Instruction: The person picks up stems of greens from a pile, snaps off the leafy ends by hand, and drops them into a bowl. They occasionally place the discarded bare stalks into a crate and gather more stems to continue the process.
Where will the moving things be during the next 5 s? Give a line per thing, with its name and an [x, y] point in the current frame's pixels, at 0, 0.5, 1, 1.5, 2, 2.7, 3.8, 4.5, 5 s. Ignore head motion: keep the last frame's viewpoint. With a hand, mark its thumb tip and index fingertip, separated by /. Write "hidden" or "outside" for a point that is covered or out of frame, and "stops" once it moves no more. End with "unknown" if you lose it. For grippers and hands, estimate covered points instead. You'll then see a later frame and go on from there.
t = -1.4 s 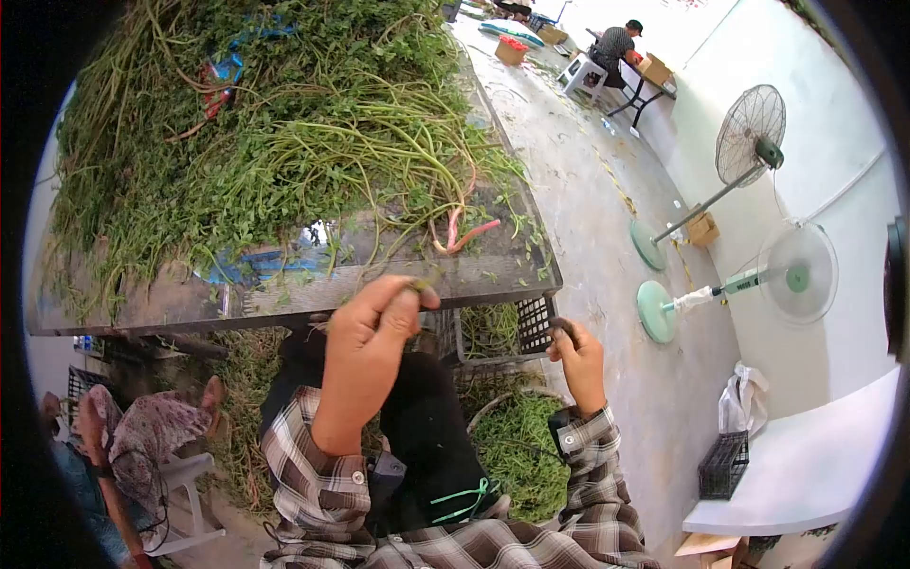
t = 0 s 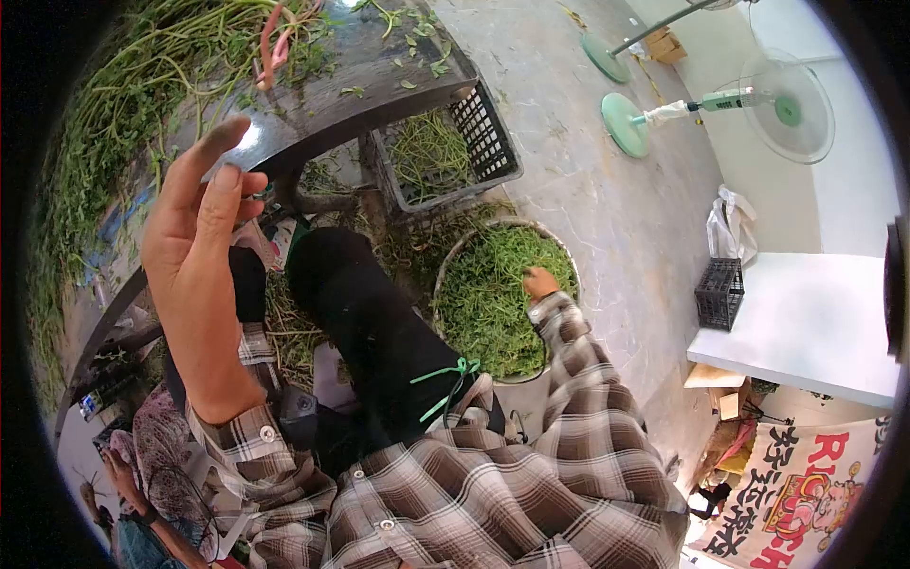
short leafy green sprig: hidden hidden [554, 304] [521, 185] [498, 171] [560, 273] hidden hidden hidden
left hand: [223, 161]/[233, 125] [302, 138]/[308, 112] [391, 126]/[399, 106] [463, 223]/[462, 192] [453, 237]/[441, 243] [424, 225]/[444, 210] unknown
right hand: [524, 279]/[521, 271] [507, 291]/[511, 280] [559, 290]/[557, 289] [519, 209]/[511, 207] [492, 172]/[492, 174] [555, 278]/[559, 267] [376, 122]/[358, 113] [188, 158]/[175, 157] unknown

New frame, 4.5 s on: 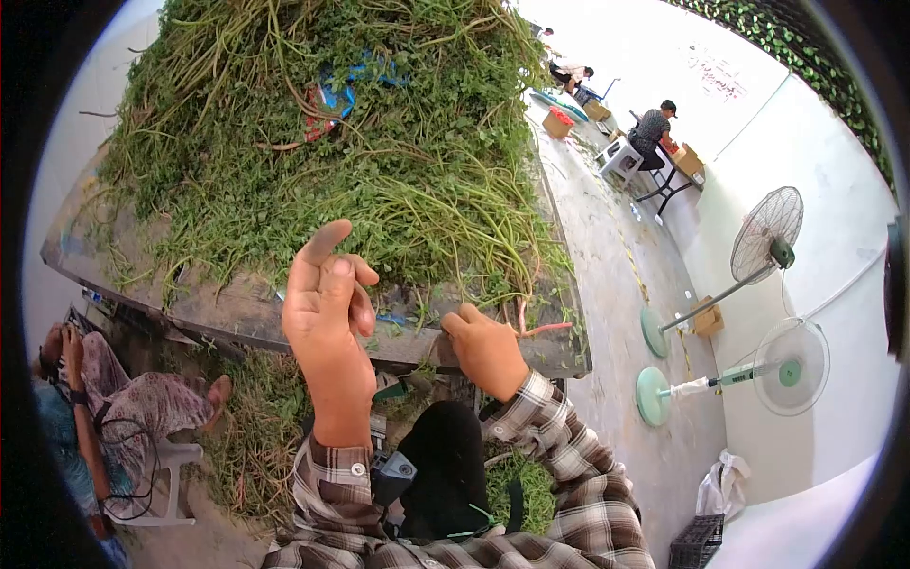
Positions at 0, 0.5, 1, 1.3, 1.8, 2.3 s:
long forked green stem with brownish end: [452, 321] [556, 203] [514, 213] [455, 226] [417, 209] [480, 248]
left hand: [342, 257]/[341, 224] [354, 258]/[358, 232] [452, 299]/[442, 256] [455, 297]/[451, 283] [445, 287]/[452, 286] [452, 292]/[465, 306]
right hand: [460, 333]/[452, 324] [574, 190]/[559, 184] [532, 202]/[511, 197] [497, 220]/[475, 205] [439, 319]/[424, 314] [434, 358]/[429, 355]

